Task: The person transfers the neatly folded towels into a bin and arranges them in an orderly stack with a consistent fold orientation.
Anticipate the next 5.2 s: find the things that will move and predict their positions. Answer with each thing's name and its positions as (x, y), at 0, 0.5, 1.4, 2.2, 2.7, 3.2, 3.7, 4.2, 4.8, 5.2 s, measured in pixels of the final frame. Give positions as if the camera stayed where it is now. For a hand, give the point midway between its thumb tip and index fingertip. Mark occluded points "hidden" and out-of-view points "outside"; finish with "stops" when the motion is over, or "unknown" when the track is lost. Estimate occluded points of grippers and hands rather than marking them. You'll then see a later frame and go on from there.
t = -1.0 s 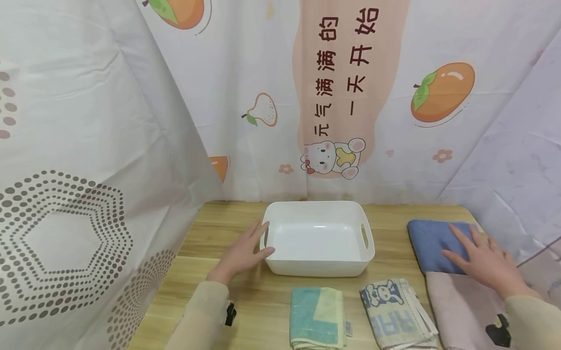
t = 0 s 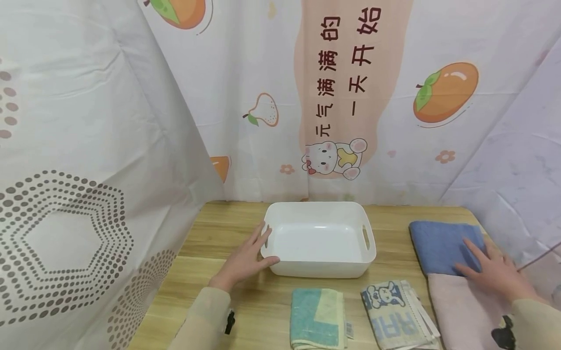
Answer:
folded blue towel: (449, 248) (449, 248) (449, 248) (445, 247) (439, 246) (436, 246) (434, 246) (431, 244) (429, 230) (427, 220)
right hand: (464, 252) (467, 257) (460, 261) (455, 261) (448, 259) (447, 259) (447, 257) (447, 249) (448, 236) (445, 226)

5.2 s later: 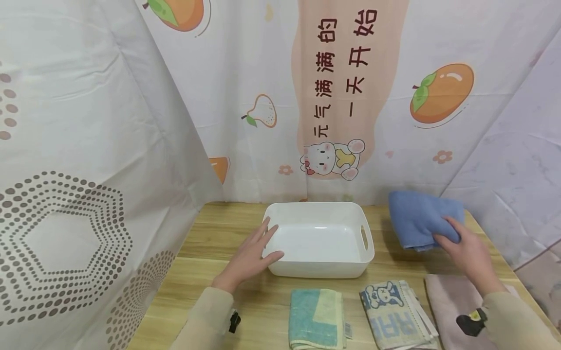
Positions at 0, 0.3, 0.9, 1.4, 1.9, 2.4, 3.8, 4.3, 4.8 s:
folded blue towel: (424, 220) (420, 215) (401, 207) (383, 209) (369, 212) (356, 218) (338, 228) (335, 228) (334, 229)
left hand: (278, 241) (283, 238) (298, 236) (308, 233) (316, 229) (322, 223) (324, 218) (320, 219) (319, 220)
right hand: (443, 226) (439, 222) (419, 216) (402, 218) (390, 222) (376, 226) (352, 240) (347, 242) (351, 238)

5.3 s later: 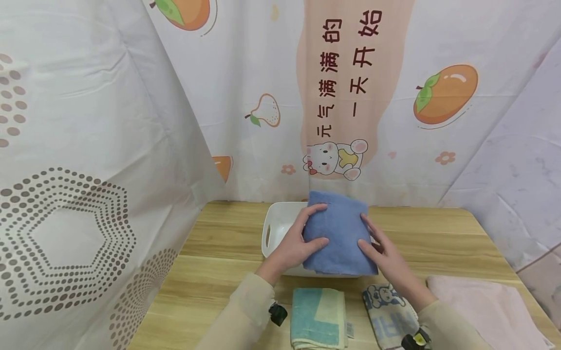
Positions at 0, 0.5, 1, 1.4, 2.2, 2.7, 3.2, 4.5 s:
folded blue towel: (339, 233) (341, 237) (342, 237) (339, 233) (331, 228) (329, 221) (322, 219) (318, 225)
left hand: (327, 224) (330, 227) (324, 224) (319, 222) (311, 217) (309, 209) (304, 207) (300, 217)
right hand: (362, 229) (365, 228) (370, 225) (366, 223) (351, 221) (345, 212) (336, 210) (332, 220)

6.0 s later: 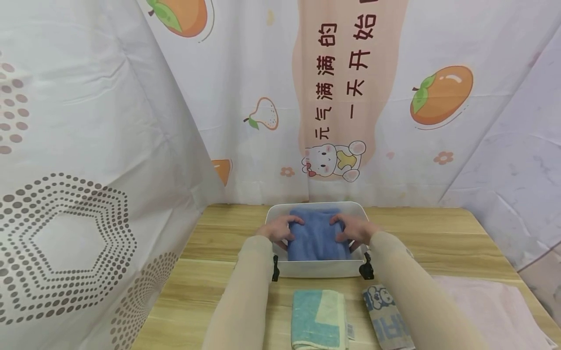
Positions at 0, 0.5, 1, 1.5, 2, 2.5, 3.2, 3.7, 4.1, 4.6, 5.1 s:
folded blue towel: (317, 235) (318, 241) (319, 246) stops
left hand: (296, 234) (297, 239) (299, 244) (297, 246) (297, 247) (297, 248) (298, 248) (291, 231) (275, 223) (264, 228) (266, 228)
right hand: (333, 235) (334, 242) (336, 247) (336, 248) (338, 249) (339, 250) (339, 251) (342, 244) (347, 240) (355, 233) (366, 228)

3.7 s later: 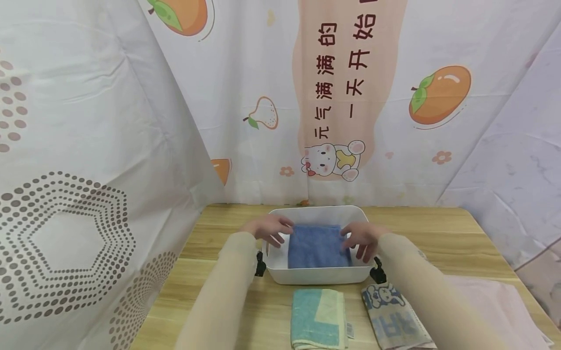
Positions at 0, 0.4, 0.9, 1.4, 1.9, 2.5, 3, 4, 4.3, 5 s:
left hand: (291, 231) (275, 222) (264, 227) stops
right hand: (341, 243) (347, 239) (354, 232) (365, 227) (374, 226) (379, 234) (391, 252) (437, 283) (454, 287) (473, 289)

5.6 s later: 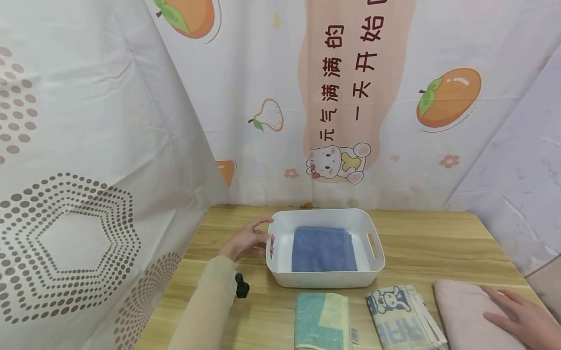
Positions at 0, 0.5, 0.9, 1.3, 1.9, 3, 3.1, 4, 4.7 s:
folded pink towel: (482, 319) (482, 320) (482, 320) (483, 321) (486, 325) hidden hidden (476, 273) (459, 250)
right hand: (480, 298) (478, 298) (484, 302) (484, 305) (483, 304) (478, 283) (476, 279) (465, 249) (457, 228)

